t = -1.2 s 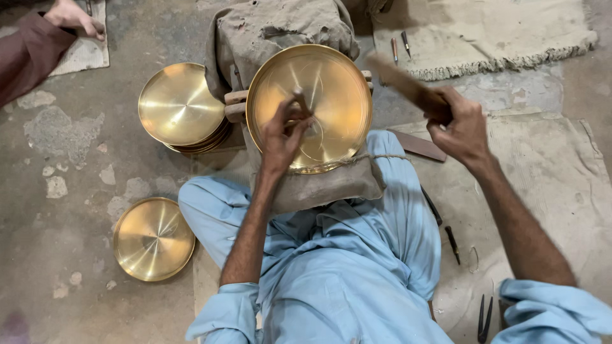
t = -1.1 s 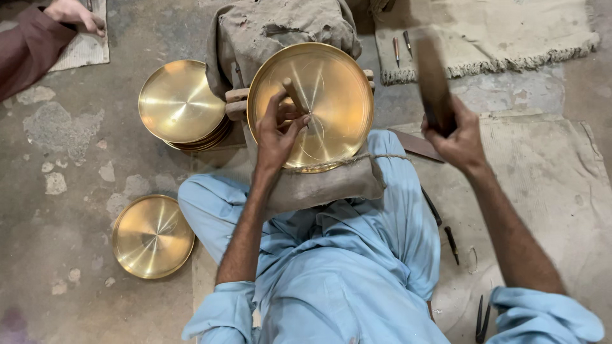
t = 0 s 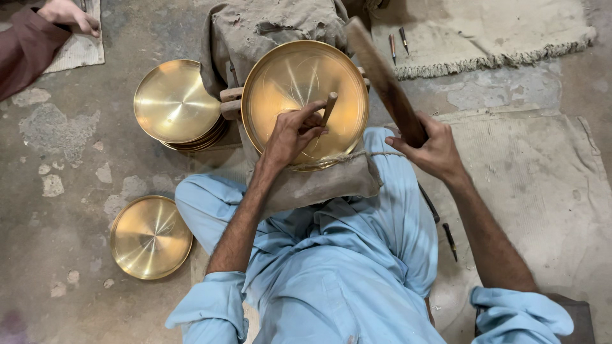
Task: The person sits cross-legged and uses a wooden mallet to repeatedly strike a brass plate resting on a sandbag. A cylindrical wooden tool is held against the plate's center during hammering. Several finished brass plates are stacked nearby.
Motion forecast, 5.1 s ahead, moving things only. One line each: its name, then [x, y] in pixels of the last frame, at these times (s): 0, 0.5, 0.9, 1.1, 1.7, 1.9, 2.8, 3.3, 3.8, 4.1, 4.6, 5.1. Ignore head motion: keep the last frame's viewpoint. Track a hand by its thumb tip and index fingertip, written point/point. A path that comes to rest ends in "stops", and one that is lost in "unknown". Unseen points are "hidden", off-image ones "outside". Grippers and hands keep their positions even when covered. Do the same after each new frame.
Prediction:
long wooden mallet: [387, 84] [377, 75] [386, 91] [403, 56] [387, 82] [368, 100] [373, 106] [395, 119] [424, 105] [416, 123] [434, 121] [416, 144]
small cylindrical wooden-handled chisel: [327, 112] [332, 113] [333, 113] [335, 116] [337, 117] [337, 118] [338, 123] [340, 127] [341, 129] [342, 131] [341, 134] [339, 138]
left hand: [326, 131]/[329, 102] [328, 132]/[333, 102] [329, 132]/[334, 104] [328, 134]/[334, 105] [329, 136]/[335, 108] [329, 137]/[337, 107] [328, 143]/[337, 112] [326, 147]/[338, 116] [324, 148]/[337, 121] [323, 149]/[337, 123] [318, 150]/[338, 125] [319, 153]/[337, 128]
right hand: [384, 139]/[398, 122] [389, 122]/[408, 103] [387, 124]/[403, 99] [385, 122]/[403, 101] [393, 124]/[406, 102] [391, 136]/[403, 115] [396, 137]/[407, 123] [391, 149]/[401, 129] [400, 154]/[411, 140] [401, 158]/[413, 147] [401, 164]/[415, 152] [401, 176]/[414, 163]

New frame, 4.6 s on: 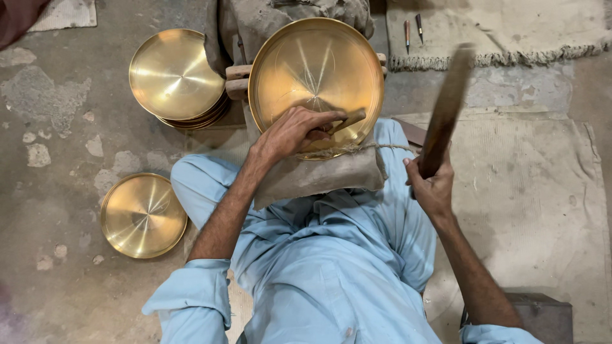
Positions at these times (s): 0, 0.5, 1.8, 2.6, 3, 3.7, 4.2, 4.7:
long wooden mallet: [444, 117] [422, 138] [423, 71] [405, 91] [433, 130] [430, 77] [419, 62] [421, 58]
small cylindrical wooden-handled chisel: [347, 122] [345, 126] [237, 117] [237, 83] [302, 67] [331, 65] stops
left hand: [322, 138]/[344, 113] [322, 141]/[343, 116] [257, 138]/[237, 112] [266, 100]/[236, 74] [315, 89]/[297, 50] [336, 81]/[340, 39] [337, 80]/[346, 41] [336, 82]/[345, 43]
right hand: [406, 158]/[421, 146] [404, 170]/[418, 158] [394, 103]/[407, 92] [376, 115]/[387, 106] [383, 150]/[390, 151] [414, 116]/[436, 82] [421, 99]/[436, 59] [442, 83]/[435, 35]

